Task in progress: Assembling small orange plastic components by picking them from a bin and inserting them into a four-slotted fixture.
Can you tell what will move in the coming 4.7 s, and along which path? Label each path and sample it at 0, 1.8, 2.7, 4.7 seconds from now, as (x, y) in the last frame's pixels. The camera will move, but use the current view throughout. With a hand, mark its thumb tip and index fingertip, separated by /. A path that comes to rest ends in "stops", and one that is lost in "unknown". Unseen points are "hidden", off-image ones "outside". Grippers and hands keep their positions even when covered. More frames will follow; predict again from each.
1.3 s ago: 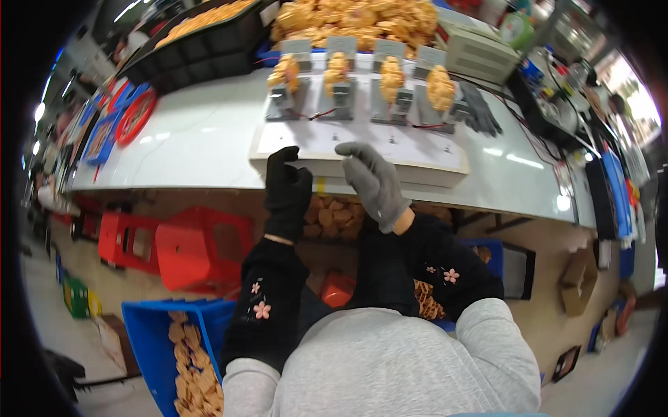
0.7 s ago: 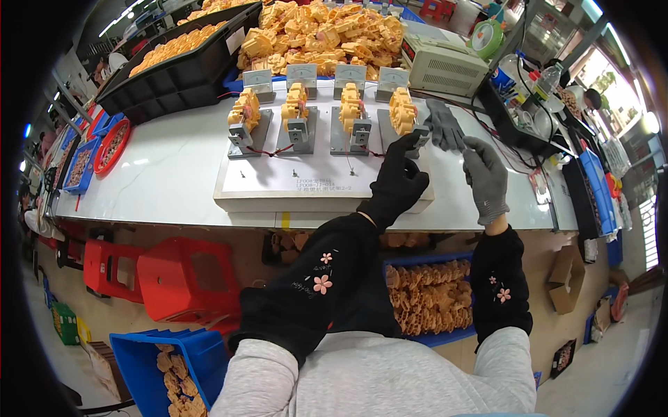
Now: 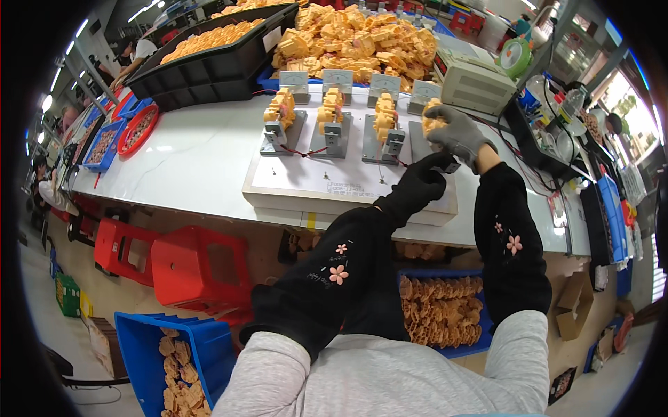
orange plastic gearbox component: (384, 116) (377, 20) hidden hidden
orange plastic gearbox component: (280, 108) (280, 108) (280, 108) (285, 59)
left hand: (442, 190)/(452, 155) (293, 229)/(292, 214) (341, 177)/(339, 140) (297, 177)/(303, 152)
right hand: (431, 138)/(426, 117) (380, 7)/(400, 6) (343, 126)/(354, 107) (288, 79)/(307, 54)

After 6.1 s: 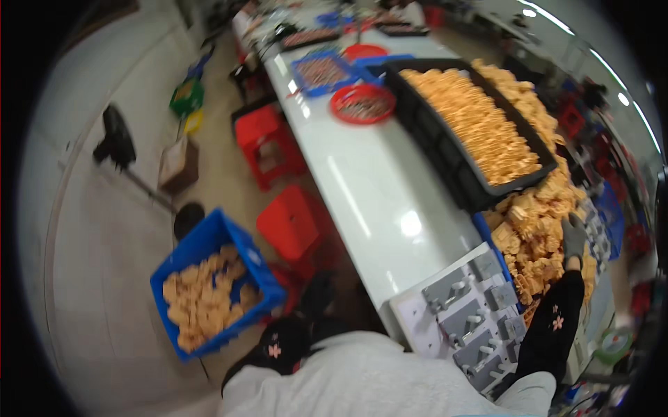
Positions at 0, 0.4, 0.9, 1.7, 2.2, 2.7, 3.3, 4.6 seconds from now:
orange plastic gearbox component: hidden hidden hidden (188, 252) (384, 311) (385, 339) (420, 331) (524, 374)
left hand: (332, 288)/(336, 276) (280, 300)/(280, 291) (186, 308)/(179, 299) (180, 257)/(176, 248) (371, 328)/(393, 309) (386, 328)/(402, 332) (405, 324)/(415, 330) (515, 389)/(524, 375)
right hand: (565, 219)/(571, 213) (536, 252)/(539, 246) (517, 254)/(521, 244) (488, 401)/(497, 393) (387, 368)/(403, 360) (391, 361)/(388, 351) (480, 393)/(494, 394) (470, 391)/(476, 393)

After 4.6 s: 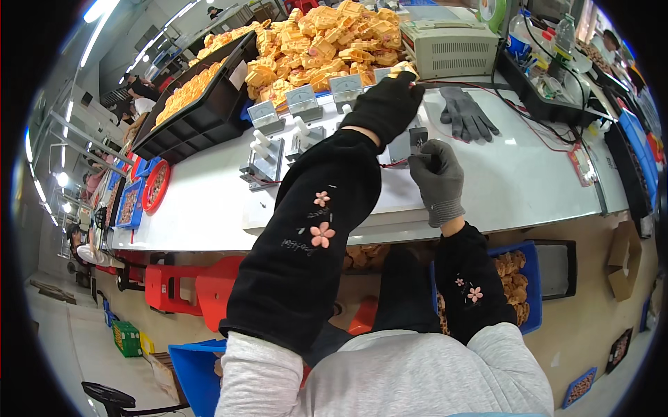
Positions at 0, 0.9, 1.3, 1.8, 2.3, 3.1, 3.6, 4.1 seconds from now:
orange plastic gearbox component: (402, 77) (403, 114) stops
orange plastic gearbox component: hidden hidden hidden hidden hidden (221, 376) (157, 285) (322, 109)
left hand: (422, 89)/(410, 79) (186, 279)/(179, 270) (214, 349)/(209, 345) (213, 389)/(209, 387) (232, 366)/(226, 365) (228, 374)/(225, 373) (148, 301)/(152, 284) (326, 107)/(306, 85)
right hand: (411, 160)/(419, 151) (465, 121)/(471, 115) (433, 116)/(432, 84) (444, 65)/(450, 57) (442, 100)/(442, 81) (457, 147)/(450, 133) (382, 178)/(386, 157) (355, 167)/(362, 158)

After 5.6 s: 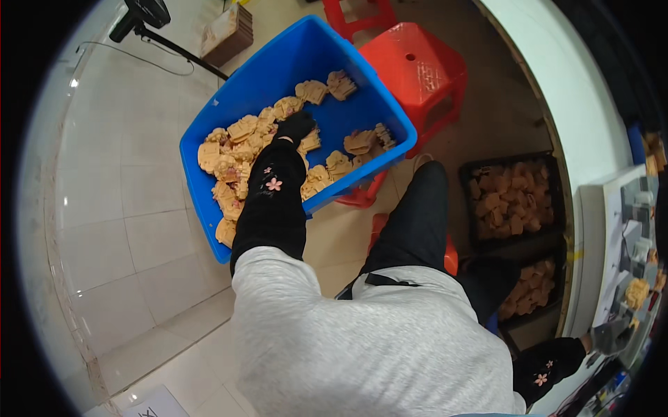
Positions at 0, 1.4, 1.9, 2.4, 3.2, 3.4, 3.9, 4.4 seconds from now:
orange plastic gearbox component: (309, 140) (658, 244) hidden (656, 239) (647, 248) stops
orange plastic gearbox component: hidden hidden hidden hidden hidden hidden (332, 172) (345, 41)
right hand: (626, 318)/(629, 321) (622, 256)/(631, 256) (623, 258)/(633, 257) (621, 257)/(631, 255) (620, 249)/(636, 246) (623, 263)/(631, 252) (623, 258)/(625, 250) (618, 250)/(623, 243)

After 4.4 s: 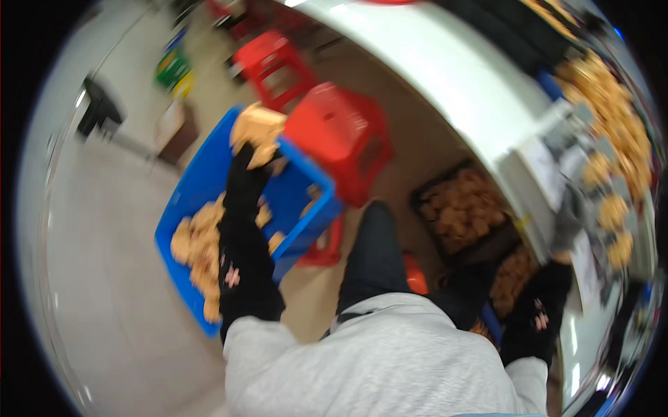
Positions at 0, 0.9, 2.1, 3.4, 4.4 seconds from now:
orange plastic gearbox component: (259, 132) (550, 70) (567, 121) stops
left hand: (241, 149)/(257, 140) (536, 68)/(550, 62) (516, 113)/(514, 88) (577, 190)/(583, 158) (565, 229)/(580, 217)
right hand: (564, 189)/(566, 180) (539, 155)/(553, 134) (535, 155)/(531, 150) (583, 283)/(587, 281) (584, 285)/(588, 283)

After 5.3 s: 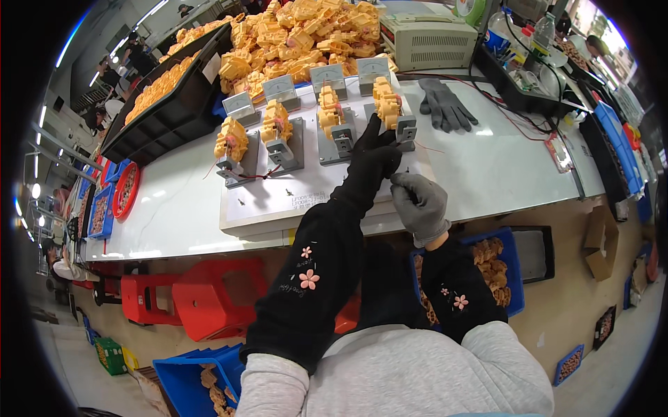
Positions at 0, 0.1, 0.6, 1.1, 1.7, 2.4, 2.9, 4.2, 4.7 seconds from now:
left hand: (394, 154)/(389, 113) (396, 155)/(387, 113) (397, 156)/(385, 113) (396, 152)/(373, 119) (416, 136)/(383, 89) (340, 208)/(331, 185) (321, 207)/(314, 192) (247, 198)/(246, 203) (227, 218)/(220, 209)
right hand: (397, 186)/(397, 179) (398, 186)/(397, 178) (397, 186)/(396, 180) (398, 186)/(396, 179) (395, 189)/(398, 183) (412, 197)/(413, 192) (412, 165)/(413, 162) (288, 192)/(289, 186) (344, 277)/(342, 275)

